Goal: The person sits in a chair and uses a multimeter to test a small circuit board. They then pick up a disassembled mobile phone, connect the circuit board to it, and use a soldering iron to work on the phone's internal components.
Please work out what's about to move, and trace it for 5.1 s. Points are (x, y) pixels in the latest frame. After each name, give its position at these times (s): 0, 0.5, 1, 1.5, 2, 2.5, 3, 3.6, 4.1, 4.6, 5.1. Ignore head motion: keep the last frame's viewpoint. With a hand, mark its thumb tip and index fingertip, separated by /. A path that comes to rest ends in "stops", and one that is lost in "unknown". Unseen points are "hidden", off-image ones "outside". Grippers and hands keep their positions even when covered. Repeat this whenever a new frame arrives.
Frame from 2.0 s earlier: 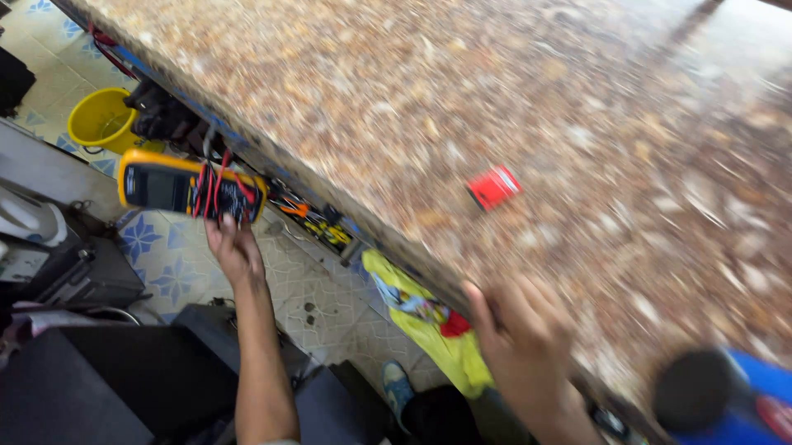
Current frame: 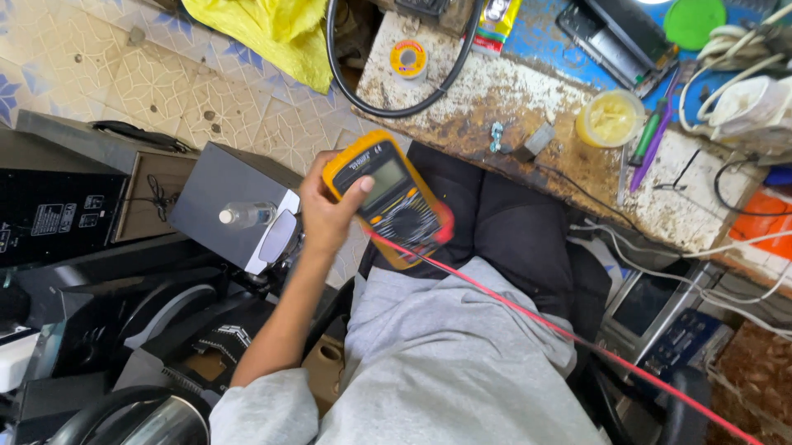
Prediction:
yellow digital multimeter: (387, 200) (450, 255) (448, 235) stops
red-tipped test probe with red lead: hidden hidden (601, 224) (487, 283) (483, 282) (478, 285) (477, 287) (452, 221) (423, 145) (432, 143) (422, 131)
black-tipped test probe with black lead: hidden hidden (634, 259) hidden hidden hidden hidden (540, 312) (599, 168) (545, 82) (548, 100)
left hand: (368, 177)/(353, 158) (441, 228)/(440, 195) (434, 238)/(427, 173) (459, 273)/(429, 276) (449, 271)/(440, 268) (425, 277)/(441, 259) (427, 271)/(441, 261) (507, 298)/(506, 286) (427, 148)/(433, 118) (452, 144)/(456, 129) (452, 137)/(452, 111)

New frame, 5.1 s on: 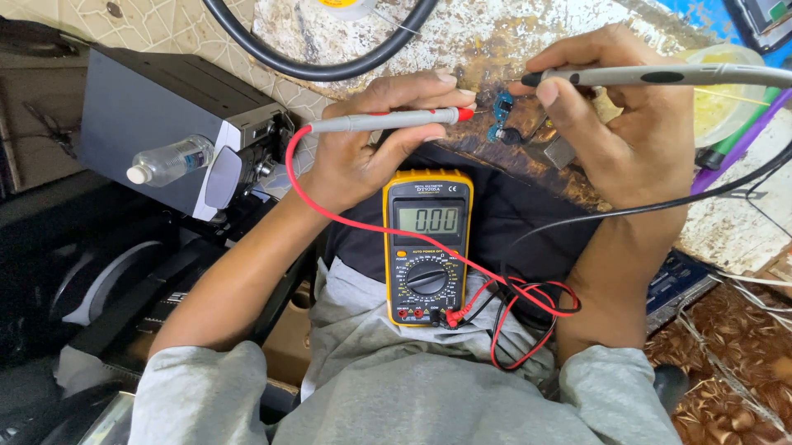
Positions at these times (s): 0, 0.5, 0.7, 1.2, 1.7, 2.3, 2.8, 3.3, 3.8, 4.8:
red-tipped test probe with red lead: (390, 120) (401, 132) (402, 132) (405, 126) (407, 126) (407, 126) (410, 123) (416, 116) (410, 98) (384, 88)
black-tipped test probe with black lead: (631, 77) (623, 93) (623, 94) (620, 93) (620, 93) (619, 93) (621, 90) (626, 81) (614, 49) (522, 43)
left hand: (443, 129)/(444, 83) (461, 128)/(464, 107) (461, 125)/(465, 104) (462, 121)/(465, 101) (462, 122)/(465, 103) (460, 119)/(464, 104) (455, 119)/(466, 106) (449, 121)/(467, 113) (452, 125)/(467, 113) (457, 121)/(461, 114)
right hand: (542, 78)/(537, 64) (537, 85)/(520, 81) (536, 84)/(519, 80) (533, 84)/(519, 81) (532, 84)/(516, 80) (529, 86)/(516, 80) (528, 86)/(518, 78) (524, 86)/(516, 81) (526, 98)/(515, 94) (525, 86)/(528, 86)

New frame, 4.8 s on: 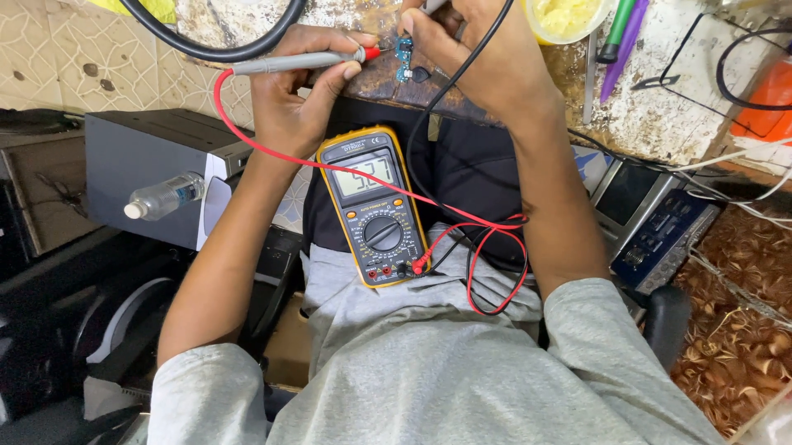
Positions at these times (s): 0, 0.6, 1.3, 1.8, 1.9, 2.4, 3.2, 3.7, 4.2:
red-tipped test probe with red lead: (306, 61) (307, 61) (422, 274) (431, 221) stops
black-tipped test probe with black lead: (433, 5) (439, 2) (497, 243) (484, 201) stops
small blue circuit board with black cable: (405, 58) (405, 58) (405, 58) (447, 65) (456, 66) (506, 75) (539, 139) (537, 134) (554, 127)
small metal transformer block: hidden hidden (461, 52) (463, 48) (465, 48) outside outside stops
dark phone back cover: hidden hidden hidden outside outside outside outside outside (439, 117)
left hand: (356, 59)/(356, 50) (355, 59)/(355, 50) (428, 250)/(448, 240) (483, 107)/(502, 5) (483, 84)/(503, 21) outside outside outside (411, 122)/(410, 146)
right hand: (407, 16)/(415, 18) (407, 16)/(411, 18) (501, 243)/(467, 213) (483, 110)/(485, 83) (488, 105)/(483, 82) (593, 142)/(581, 116) (594, 184)/(577, 178) (590, 179)/(572, 174) (599, 170)/(580, 161)

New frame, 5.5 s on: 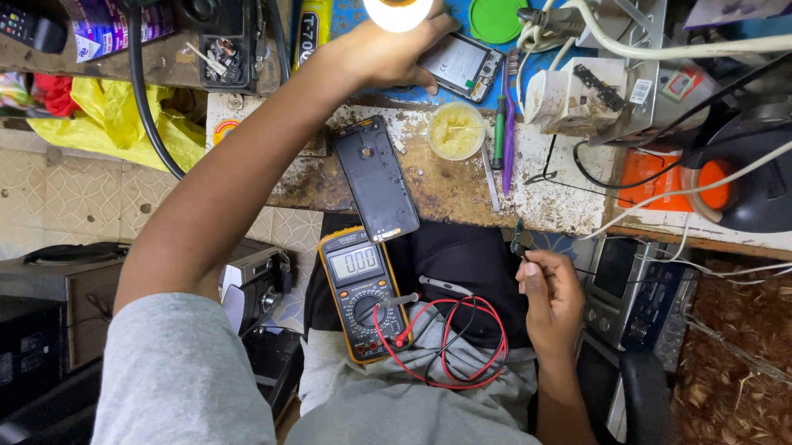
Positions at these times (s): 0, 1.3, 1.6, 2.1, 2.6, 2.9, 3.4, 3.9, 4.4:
red-tipped test probe with red lead: (398, 300) (398, 300) (398, 300) (398, 300) (398, 300) (398, 300) (398, 300) (399, 310) (401, 321)
small blue circuit board with black cable: (517, 235) (515, 284) (517, 276) (520, 262) (523, 249) (506, 230) (482, 209) (477, 217) (473, 230)
dark phone back cover: (376, 178) (376, 178) (367, 170) (376, 154) (374, 127) (383, 95) stops
opened phone with exposed battery: (452, 59) (443, 320) (468, 276) (460, 267) (440, 254) (427, 237) (408, 212) (409, 209) (398, 201)
left hand: (429, 93)/(449, 27) (412, 325)/(448, 291) (411, 301)/(414, 211) (379, 226)/(376, 166) (380, 192)/(373, 144) (376, 161)/(382, 124) (366, 197)/(372, 190) (458, 365)/(461, 317) (416, 319)/(409, 310)
right hand: (531, 265)/(525, 259) (479, 305)/(457, 291) (514, 294)/(493, 279) (501, 284)/(484, 269) (484, 266)/(465, 253) (469, 248)/(451, 239) (446, 237)/(434, 216) (445, 251)/(433, 220) (440, 236)/(434, 205)

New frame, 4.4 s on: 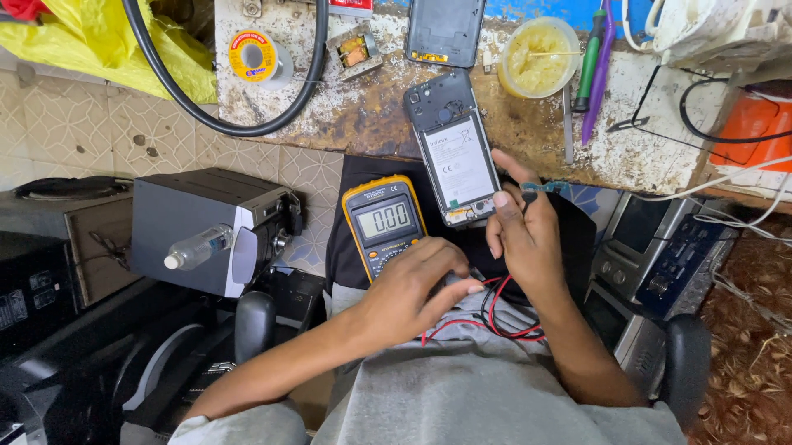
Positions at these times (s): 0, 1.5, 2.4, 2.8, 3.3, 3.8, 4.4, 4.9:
red-tipped test probe with red lead: (445, 283) (434, 262) stops
small blue circuit board with black cable: (544, 188) (483, 167) (474, 166) (475, 158) (478, 158) (469, 138) (464, 139) (458, 137)
opened phone with exposed battery: (454, 148) (435, 88) (430, 85) (430, 82) (430, 74) stops
left hand: (477, 289)/(466, 276) (447, 174)/(447, 150) (447, 152)/(442, 149) (442, 156)/(442, 150) (445, 149)/(444, 140) (440, 155)/(440, 150) (435, 162)/(448, 135) (435, 163)/(457, 140)
right hand: (504, 193)/(498, 155) (488, 192)/(492, 171) (476, 194)/(477, 186) (477, 186)/(477, 179) (480, 185)/(480, 178) (469, 167)/(468, 157) stops

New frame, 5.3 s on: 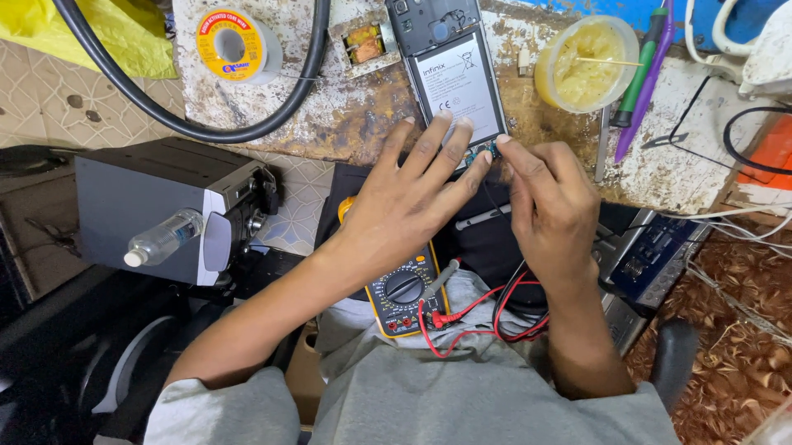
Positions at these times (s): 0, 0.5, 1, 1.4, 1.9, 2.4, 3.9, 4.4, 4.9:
small blue circuit board with black cable: (483, 152) (479, 150) (486, 152) (480, 158) (481, 160) (497, 156) stops
opened phone with exposed battery: (448, 74) (449, 76) (452, 81) (455, 81) (456, 83) (461, 79) (438, 156) (433, 139) (470, 115)
metal tweezers: (603, 143) (603, 143) (603, 143) (603, 143) (603, 143) (606, 130) (387, 232) (412, 204) (430, 212)
left hand: (460, 183)/(484, 157) (459, 183)/(482, 158) (453, 183)/(482, 159) (453, 184)/(484, 159) (451, 185)/(487, 163) (454, 193)/(480, 172) (442, 226)/(462, 208) (452, 191)/(464, 176) (463, 215)/(476, 196)
right hand: (518, 162)/(504, 139) (529, 161)/(499, 143) (520, 164)/(504, 144) (533, 166)/(498, 146) (524, 177)/(503, 150) (604, 164)/(617, 139) unknown

